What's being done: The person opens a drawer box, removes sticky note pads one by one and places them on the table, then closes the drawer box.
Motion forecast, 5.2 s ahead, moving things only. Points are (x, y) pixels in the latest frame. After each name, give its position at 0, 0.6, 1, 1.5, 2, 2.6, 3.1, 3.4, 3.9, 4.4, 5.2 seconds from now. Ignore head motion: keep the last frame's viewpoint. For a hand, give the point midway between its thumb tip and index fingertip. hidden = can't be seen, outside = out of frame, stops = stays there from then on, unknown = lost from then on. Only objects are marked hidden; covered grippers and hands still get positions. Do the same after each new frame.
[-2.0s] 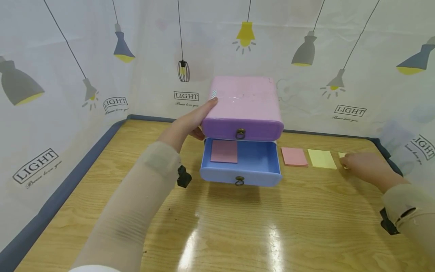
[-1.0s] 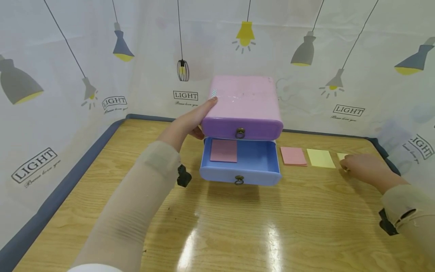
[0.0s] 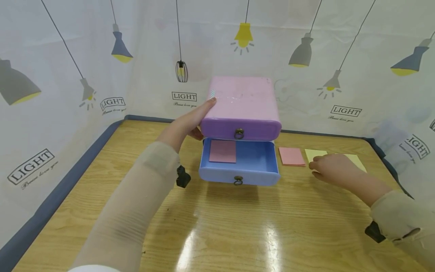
right hand: (311, 173) (292, 169) (282, 164) (275, 160) (262, 159) (253, 160) (244, 160) (240, 156) (240, 153) (238, 155) (245, 157)

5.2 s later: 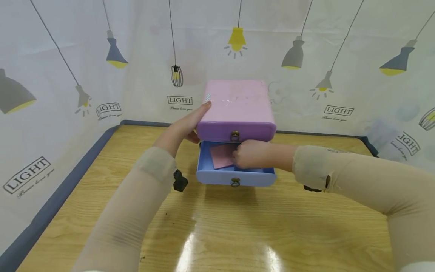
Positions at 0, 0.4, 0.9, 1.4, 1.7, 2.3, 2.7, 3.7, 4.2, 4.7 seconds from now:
pink sticky note pad: (224, 156) (229, 156) (228, 157) (226, 157) (225, 155) (227, 153) (232, 153) (254, 156) (272, 152) (287, 151)
right hand: (241, 158) (246, 158) (243, 159) (236, 161) (233, 159) (237, 158) (242, 155) (265, 157) (285, 154) (295, 155)

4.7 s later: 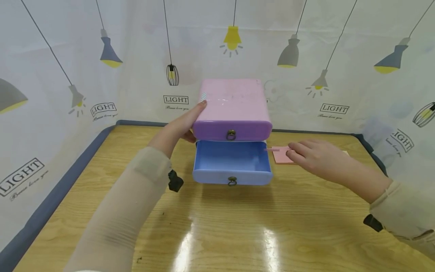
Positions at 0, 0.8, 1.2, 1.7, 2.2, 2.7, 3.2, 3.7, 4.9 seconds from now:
pink sticky note pad: (283, 150) (287, 166) (289, 171) (288, 177) (289, 173) (289, 174) (289, 175) (288, 175) hidden
right hand: (291, 153) (295, 167) (293, 171) (293, 179) (298, 179) (297, 180) (296, 180) (289, 184) (271, 179)

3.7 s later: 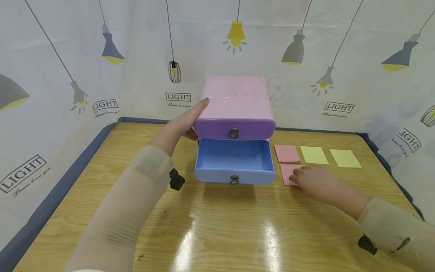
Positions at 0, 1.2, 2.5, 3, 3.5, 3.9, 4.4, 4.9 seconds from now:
blue drawer: (235, 163) (235, 163) (237, 158) (237, 155) (236, 150) (236, 147) stops
left hand: (209, 111) (210, 110) (211, 112) (212, 110) (207, 93) (224, 115) (217, 120) (216, 123)
right hand: (292, 183) (275, 179) (266, 159) (266, 141) (264, 134) (261, 131) stops

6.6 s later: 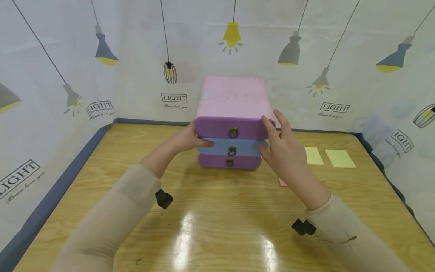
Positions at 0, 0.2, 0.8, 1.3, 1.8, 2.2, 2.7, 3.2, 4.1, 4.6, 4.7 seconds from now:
left hand: (214, 132) (214, 134) (212, 133) (205, 99) (213, 103) (210, 106) stops
right hand: (259, 133) (254, 141) (236, 173) (231, 171) (229, 171) (229, 171) (232, 172) (233, 170) (233, 178) (233, 182) (234, 183)

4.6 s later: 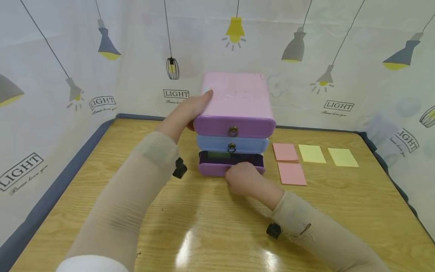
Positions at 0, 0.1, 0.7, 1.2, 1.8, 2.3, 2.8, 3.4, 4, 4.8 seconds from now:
purple drawer: (231, 165) (231, 166) (231, 169) (231, 172) (231, 175) stops
right hand: (234, 180) (235, 180) (236, 187) (236, 193) (237, 198) (232, 201) (230, 199) (232, 183) (236, 173) (233, 171)

